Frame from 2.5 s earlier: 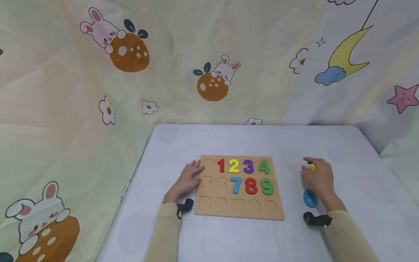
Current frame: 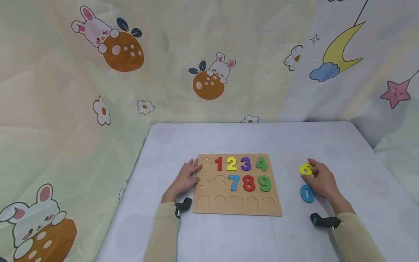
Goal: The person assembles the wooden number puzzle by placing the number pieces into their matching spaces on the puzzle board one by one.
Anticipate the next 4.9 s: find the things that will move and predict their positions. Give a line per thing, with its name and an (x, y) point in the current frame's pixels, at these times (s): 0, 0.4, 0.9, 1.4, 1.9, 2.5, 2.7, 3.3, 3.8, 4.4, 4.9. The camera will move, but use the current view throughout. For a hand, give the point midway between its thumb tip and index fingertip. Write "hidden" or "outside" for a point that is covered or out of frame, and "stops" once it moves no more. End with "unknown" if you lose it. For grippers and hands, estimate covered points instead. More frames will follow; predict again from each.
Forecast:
yellow number 6 piece: (306, 170) (298, 170) (284, 173) (276, 174) (269, 173) (261, 173) (258, 173) (249, 175) (241, 175) (231, 180) (225, 182)
right hand: (309, 169) (302, 169) (286, 172) (278, 174) (270, 174) (261, 174) (258, 174) (249, 175) (241, 176) (230, 180) (225, 182)

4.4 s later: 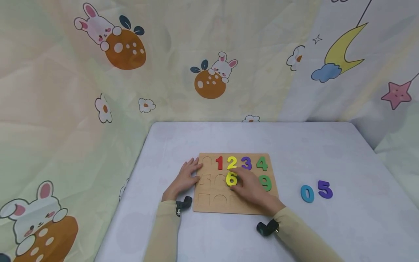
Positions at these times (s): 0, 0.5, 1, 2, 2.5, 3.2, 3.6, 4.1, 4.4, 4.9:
yellow number 6 piece: (231, 179) (226, 181) (221, 182) stops
right hand: (231, 180) (225, 181) (221, 182) (220, 189) (221, 191) (235, 177) (255, 172) (278, 172) (280, 173) (287, 173)

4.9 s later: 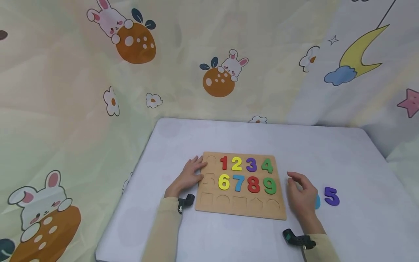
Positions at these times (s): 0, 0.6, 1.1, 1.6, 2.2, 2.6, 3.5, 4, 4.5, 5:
purple number 5 piece: (332, 196) (332, 196) (329, 191) (319, 188) (317, 191) (316, 190) (313, 184) (309, 182) (285, 176) (270, 178)
right hand: (293, 177) (331, 182) (330, 186) (322, 185) (321, 190) (320, 190) (318, 185) (313, 180) (290, 176) (271, 178)

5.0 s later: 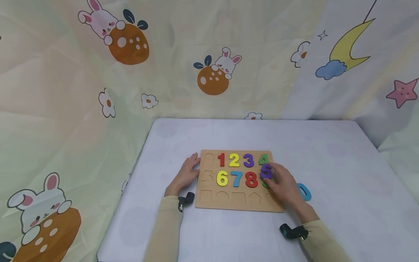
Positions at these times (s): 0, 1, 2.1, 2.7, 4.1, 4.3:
purple number 5 piece: (266, 172) (243, 175) (220, 178) (209, 180) stops
right hand: (268, 172) (243, 177) (220, 180) (209, 180) stops

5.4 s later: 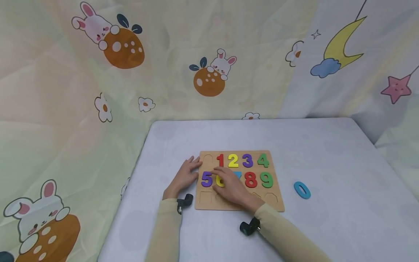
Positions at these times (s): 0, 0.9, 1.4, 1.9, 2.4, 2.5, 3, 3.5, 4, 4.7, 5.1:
blue number 0 piece: (302, 190) (302, 190) (302, 190) (302, 190) (302, 190) (302, 190) (303, 190) (300, 190) (297, 190) (284, 180) (273, 177)
right hand: (212, 180) (238, 182) (249, 182) (270, 178) (290, 180) (295, 182) (303, 188) (302, 191) (299, 190) (285, 179) (272, 175)

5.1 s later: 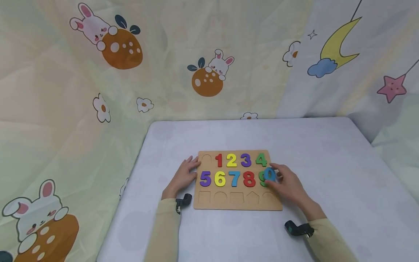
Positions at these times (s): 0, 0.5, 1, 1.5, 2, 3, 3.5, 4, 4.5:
blue number 0 piece: (270, 175) (253, 171) (241, 170) (231, 170) (225, 169) (213, 167) (212, 165) (210, 161) (208, 160)
right hand: (270, 174) (252, 171) (239, 170) (229, 170) (223, 170) (211, 168) (210, 165) (209, 161) (207, 159)

